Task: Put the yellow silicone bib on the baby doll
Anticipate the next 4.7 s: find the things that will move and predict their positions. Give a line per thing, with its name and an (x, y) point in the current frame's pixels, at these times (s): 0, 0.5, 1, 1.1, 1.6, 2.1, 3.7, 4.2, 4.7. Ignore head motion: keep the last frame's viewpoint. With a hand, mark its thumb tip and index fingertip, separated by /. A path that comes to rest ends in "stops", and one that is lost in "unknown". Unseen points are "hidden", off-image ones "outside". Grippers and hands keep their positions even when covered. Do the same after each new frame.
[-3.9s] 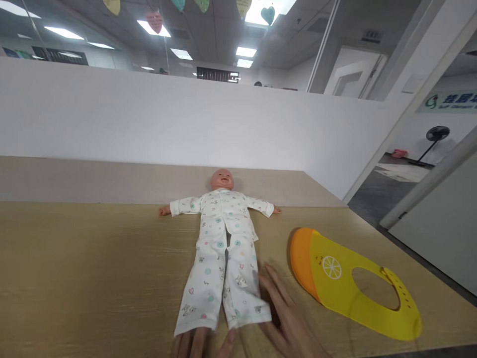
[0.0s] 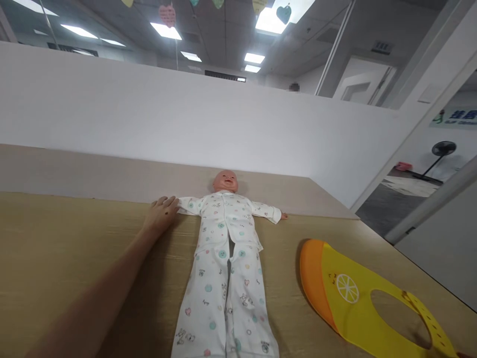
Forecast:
yellow silicone bib with orange pocket: (347, 289) (347, 289) (350, 290) (347, 289) (322, 267) (241, 224) (223, 213) stops
left hand: (177, 208)/(178, 202) (172, 220)/(175, 213) (174, 225)/(176, 217) (174, 225)/(176, 218) (214, 218)/(214, 215) (183, 186)/(212, 198) (212, 185)/(207, 179) (214, 187)/(219, 188) (210, 183)/(215, 180)

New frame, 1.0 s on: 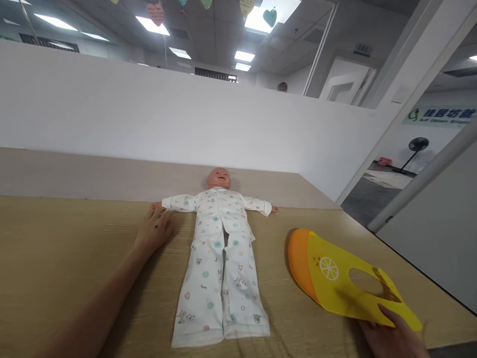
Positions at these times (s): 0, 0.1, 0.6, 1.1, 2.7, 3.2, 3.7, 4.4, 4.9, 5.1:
yellow silicone bib with orange pocket: (330, 270) (328, 268) (303, 247) (234, 216) (217, 209) (219, 209) (220, 210) stops
left hand: (170, 222)/(171, 214) (170, 221)/(172, 215) (208, 211)/(209, 209) (179, 182)/(207, 193) (205, 183)/(200, 177) (208, 184)/(212, 185) (204, 180)/(208, 178) (207, 186)/(210, 186) (209, 190)/(209, 183) (207, 189)/(206, 180)
right hand: (375, 304)/(369, 292) (366, 286)/(360, 278) (327, 207)/(313, 196) (256, 174)/(250, 159) (234, 184)/(233, 184) (232, 181)/(229, 182) (225, 184)/(223, 184) stops

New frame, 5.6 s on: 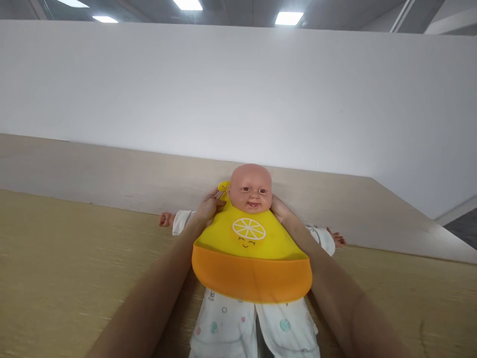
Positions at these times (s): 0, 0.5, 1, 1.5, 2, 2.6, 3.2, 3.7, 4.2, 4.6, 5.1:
left hand: (227, 205)/(229, 185) (234, 200)/(230, 188) (232, 204)/(231, 188) (231, 199)/(227, 189) (230, 194)/(225, 186) (231, 194)/(230, 192) (231, 195)/(231, 199) (230, 195)/(231, 199) (227, 193)/(234, 194) (229, 191)/(230, 199) (229, 208)/(222, 210)

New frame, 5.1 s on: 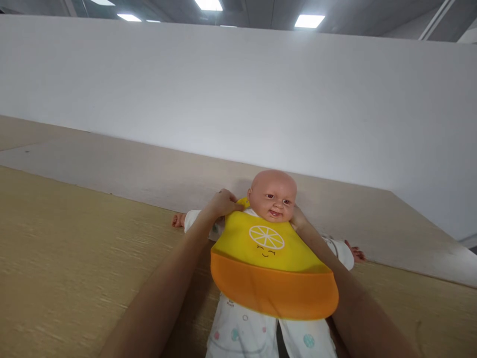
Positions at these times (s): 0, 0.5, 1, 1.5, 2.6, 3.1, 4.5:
yellow silicone bib with orange pocket: (268, 250) (269, 251) (268, 252) (263, 252) (257, 244) (254, 235) (263, 229)
baby doll in white pajamas: (270, 322) (271, 322) (271, 324) (272, 326) (269, 304) stops
left hand: (243, 210)/(236, 211) (245, 199)/(240, 200) (244, 195)/(242, 196) (249, 201)/(249, 203) (242, 204)/(244, 204) (243, 208)/(239, 208) (254, 277)/(265, 255)
right hand: (276, 201)/(274, 201) (276, 201)/(276, 201) (277, 199)/(275, 200) (278, 199)/(274, 199) (276, 206)/(272, 206) (285, 217)/(282, 213) unknown

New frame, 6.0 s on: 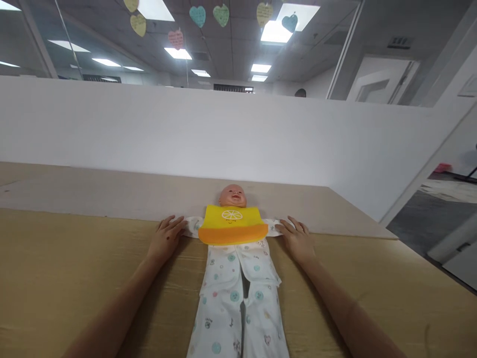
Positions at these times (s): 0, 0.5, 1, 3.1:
left hand: (181, 230)/(187, 224) (192, 273)/(202, 259) (201, 286)/(208, 276) (218, 199)/(222, 206)
right hand: (287, 233)/(276, 228) (285, 263)/(273, 243) (276, 283)/(267, 261) (251, 202)/(247, 207)

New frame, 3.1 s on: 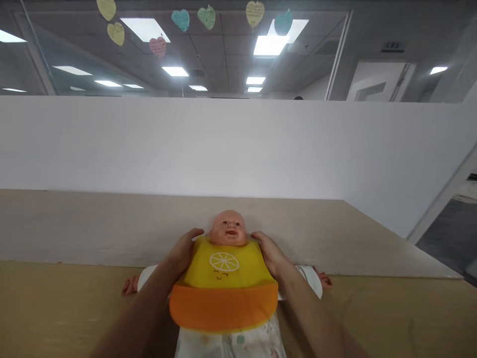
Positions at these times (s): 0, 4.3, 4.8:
baby doll in white pajamas: (228, 336) outside outside
left hand: (206, 234)/(213, 243) outside outside

